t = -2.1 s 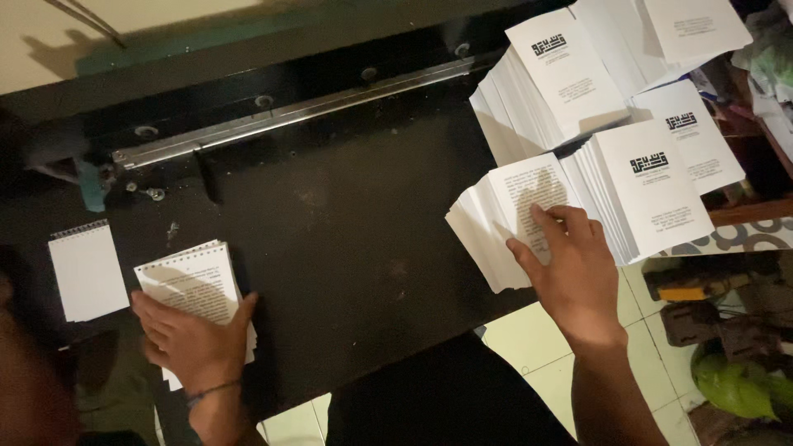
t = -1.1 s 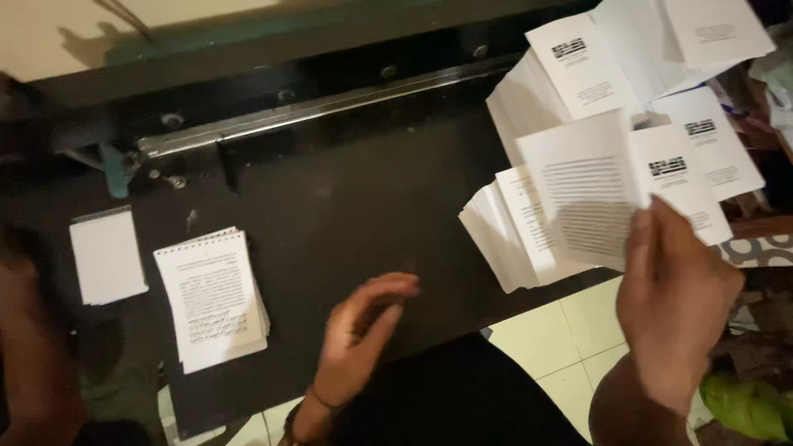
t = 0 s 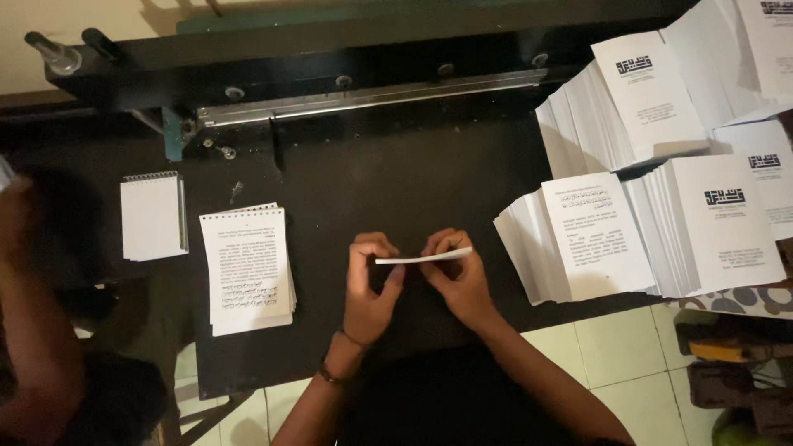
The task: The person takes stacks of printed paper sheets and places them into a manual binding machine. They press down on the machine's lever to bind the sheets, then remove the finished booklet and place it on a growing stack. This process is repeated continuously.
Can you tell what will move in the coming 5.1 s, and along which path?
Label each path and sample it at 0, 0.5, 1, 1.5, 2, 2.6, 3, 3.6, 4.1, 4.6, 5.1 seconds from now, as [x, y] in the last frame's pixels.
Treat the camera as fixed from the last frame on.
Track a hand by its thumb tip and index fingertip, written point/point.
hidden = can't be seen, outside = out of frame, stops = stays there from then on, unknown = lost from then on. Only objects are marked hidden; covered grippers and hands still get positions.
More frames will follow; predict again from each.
bundle of printed sheets: [424, 258] [426, 254] [382, 223] [321, 156] [312, 144] [313, 147] [312, 146] [307, 232] [237, 269] stops
bundle of printed sheets: [597, 235] [597, 235] [597, 235] [597, 235] [597, 235] [597, 235] [597, 235] [597, 235] [597, 235] [597, 235] [604, 219]
left hand: [404, 262]/[389, 256] [401, 258]/[400, 258] [365, 236]/[351, 216] [329, 207]/[332, 186] [309, 181]/[312, 167] [309, 188]/[311, 170] [308, 185]/[308, 166] [265, 250]/[265, 243] [253, 272]/[229, 251] [399, 276]/[402, 259] [396, 275]/[401, 258]
right hand: [418, 265]/[438, 258] [421, 260]/[431, 247] [403, 250]/[418, 211] [335, 176]/[352, 147] [327, 160]/[343, 128] [335, 174]/[345, 143] [334, 173]/[345, 141] [354, 300]/[343, 250] [553, 257]/[583, 227] [571, 256]/[586, 229] [578, 254]/[583, 232]

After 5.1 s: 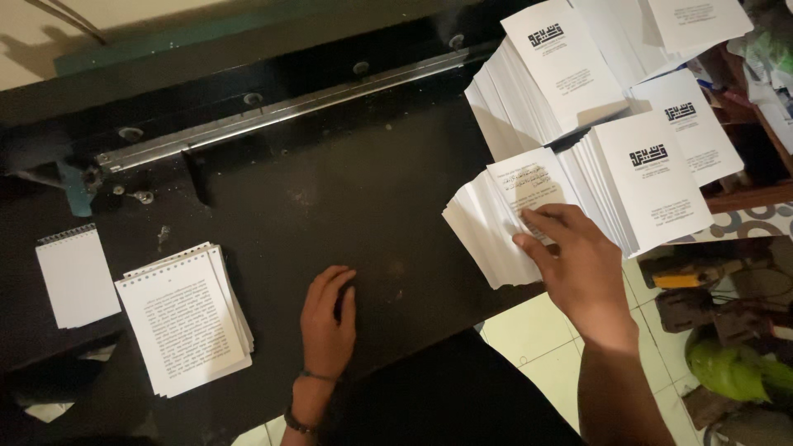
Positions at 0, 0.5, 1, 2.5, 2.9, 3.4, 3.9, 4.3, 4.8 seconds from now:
bundle of printed sheets: [537, 202] [541, 205] [358, 245] [383, 239] [325, 231] [258, 178] [234, 167] stops
left hand: [350, 290]/[353, 272] [380, 306]/[392, 286] [347, 271]/[352, 249] [360, 252]/[354, 251] [318, 237]/[305, 229] [255, 233]/[259, 205] [233, 210]/[237, 191] [241, 214]/[243, 189] [238, 216]/[240, 195]
right hand: [522, 237]/[524, 213] [569, 214]/[567, 202] [400, 273]/[407, 235] [381, 256]/[392, 239] [350, 256]/[357, 218] [275, 199]/[293, 161] [248, 179]/[266, 141] [262, 197]/[272, 157] [260, 199]/[269, 160]

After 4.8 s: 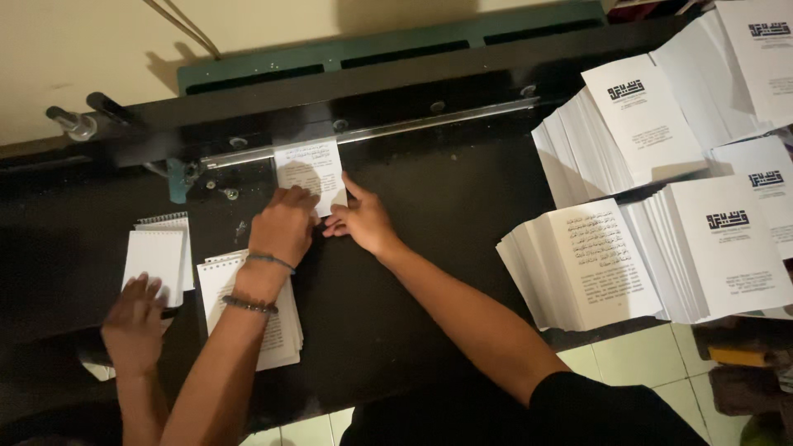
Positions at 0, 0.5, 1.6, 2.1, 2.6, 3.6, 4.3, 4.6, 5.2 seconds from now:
bundle of printed sheets: [310, 177] [339, 201] [241, 303] stops
bundle of printed sheets: [603, 263] [603, 263] [603, 263] [610, 242] [448, 261] [435, 309] [429, 276] [387, 253] [318, 189]
left hand: [311, 221]/[316, 203] [350, 229]/[340, 221] [361, 304]/[367, 290] [401, 306]/[409, 293] [458, 324]/[449, 272] [417, 308]/[407, 305] [403, 289]/[402, 289] [377, 268]/[371, 259] [330, 232]/[333, 214]
right hand: [331, 209]/[344, 174] [356, 231]/[375, 199] [570, 279]/[592, 248] [602, 273]/[602, 251] [501, 304]/[498, 274] [427, 307]/[446, 298] [429, 290]/[436, 279] [415, 280]/[416, 250] [341, 207]/[355, 177]

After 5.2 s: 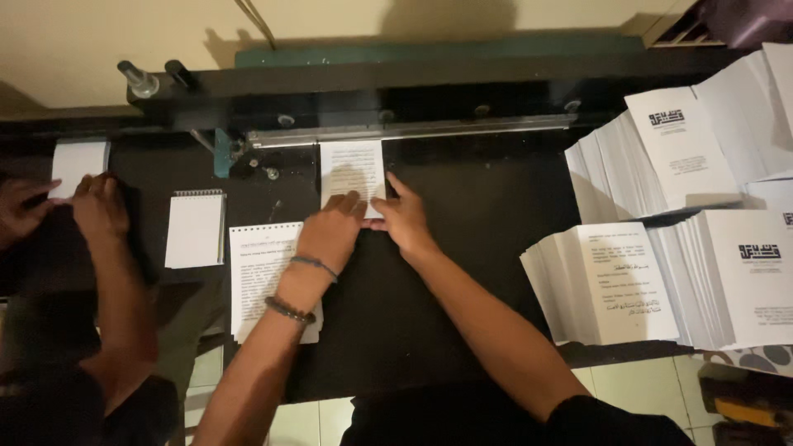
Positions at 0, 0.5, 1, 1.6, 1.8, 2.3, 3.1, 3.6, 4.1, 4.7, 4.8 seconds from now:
bundle of printed sheets: [353, 180] [348, 170] [348, 170] [365, 191] [362, 230] [269, 280] stops
bundle of printed sheets: [626, 282] [626, 282] [626, 282] [626, 282] [626, 282] [626, 282] [620, 267] [584, 237] [467, 270] [472, 292] [472, 295]
left hand: [359, 222]/[364, 205] [346, 202]/[350, 190] [347, 204]/[350, 194] [376, 221]/[363, 215] [366, 240]/[355, 232] [241, 285]/[208, 271] [410, 291]/[417, 279] [484, 318]/[491, 280] [438, 282]/[450, 264] [455, 289]/[450, 288] [453, 292]/[449, 291]
right hand: [372, 199]/[388, 173] [366, 187]/[380, 158] [364, 196]/[377, 162] [382, 220]/[393, 192] [363, 302]/[365, 248] [557, 281]/[563, 257] [599, 292]/[610, 270] [614, 274]/[602, 273] [480, 278]/[502, 236] [460, 294]/[485, 287] [457, 295]/[480, 289]

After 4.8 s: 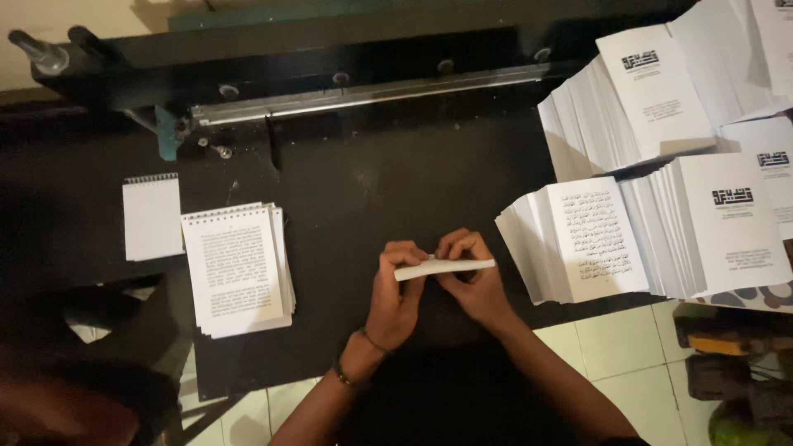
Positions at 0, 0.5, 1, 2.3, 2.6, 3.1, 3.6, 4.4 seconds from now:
bundle of printed sheets: [445, 268] [419, 254] [420, 258] [426, 261] [428, 255] [383, 232] [321, 158] [308, 145]
left hand: [424, 267]/[419, 266] [405, 260]/[406, 239] [407, 261]/[412, 235] [408, 265]/[400, 257] [408, 258]/[403, 260] [373, 239]/[364, 227] [325, 210]/[333, 188] [309, 187]/[315, 169]
right hand: [430, 269]/[453, 260] [462, 256]/[447, 245] [456, 262]/[441, 255] [433, 268]/[447, 248] [421, 259]/[437, 251] [410, 259]/[423, 216] [340, 179]/[357, 148] [330, 169]/[341, 131]

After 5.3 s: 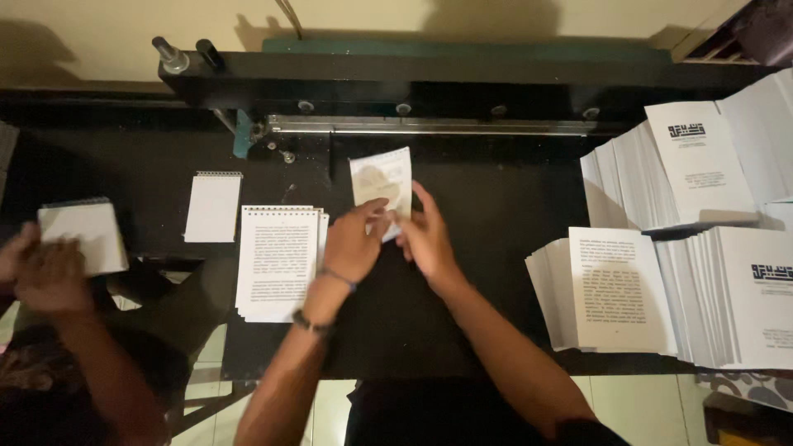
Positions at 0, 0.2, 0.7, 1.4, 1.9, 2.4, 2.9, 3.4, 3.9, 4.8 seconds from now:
bundle of printed sheets: [382, 192] [388, 228] [280, 257] stops
bundle of printed sheets: [612, 287] [612, 287] [612, 287] [624, 281] [646, 271] [454, 257] [450, 278] [458, 266] [461, 273] [402, 198]
left hand: [386, 213]/[385, 203] [378, 240]/[374, 230] [249, 259]/[231, 243] [428, 296]/[439, 285] [429, 296]/[441, 287] [447, 290]/[447, 266] [428, 282]/[428, 264] [437, 267]/[434, 261] [439, 266]/[437, 266] [384, 229]/[388, 211]
right hand: [396, 221]/[410, 189] [372, 291]/[379, 237] [531, 281]/[547, 254] [598, 301]/[619, 278] [653, 292]/[663, 276] [454, 320]/[456, 282] [471, 287]/[490, 274] [449, 272]/[465, 266] [448, 271]/[461, 267] [416, 221]/[433, 194]

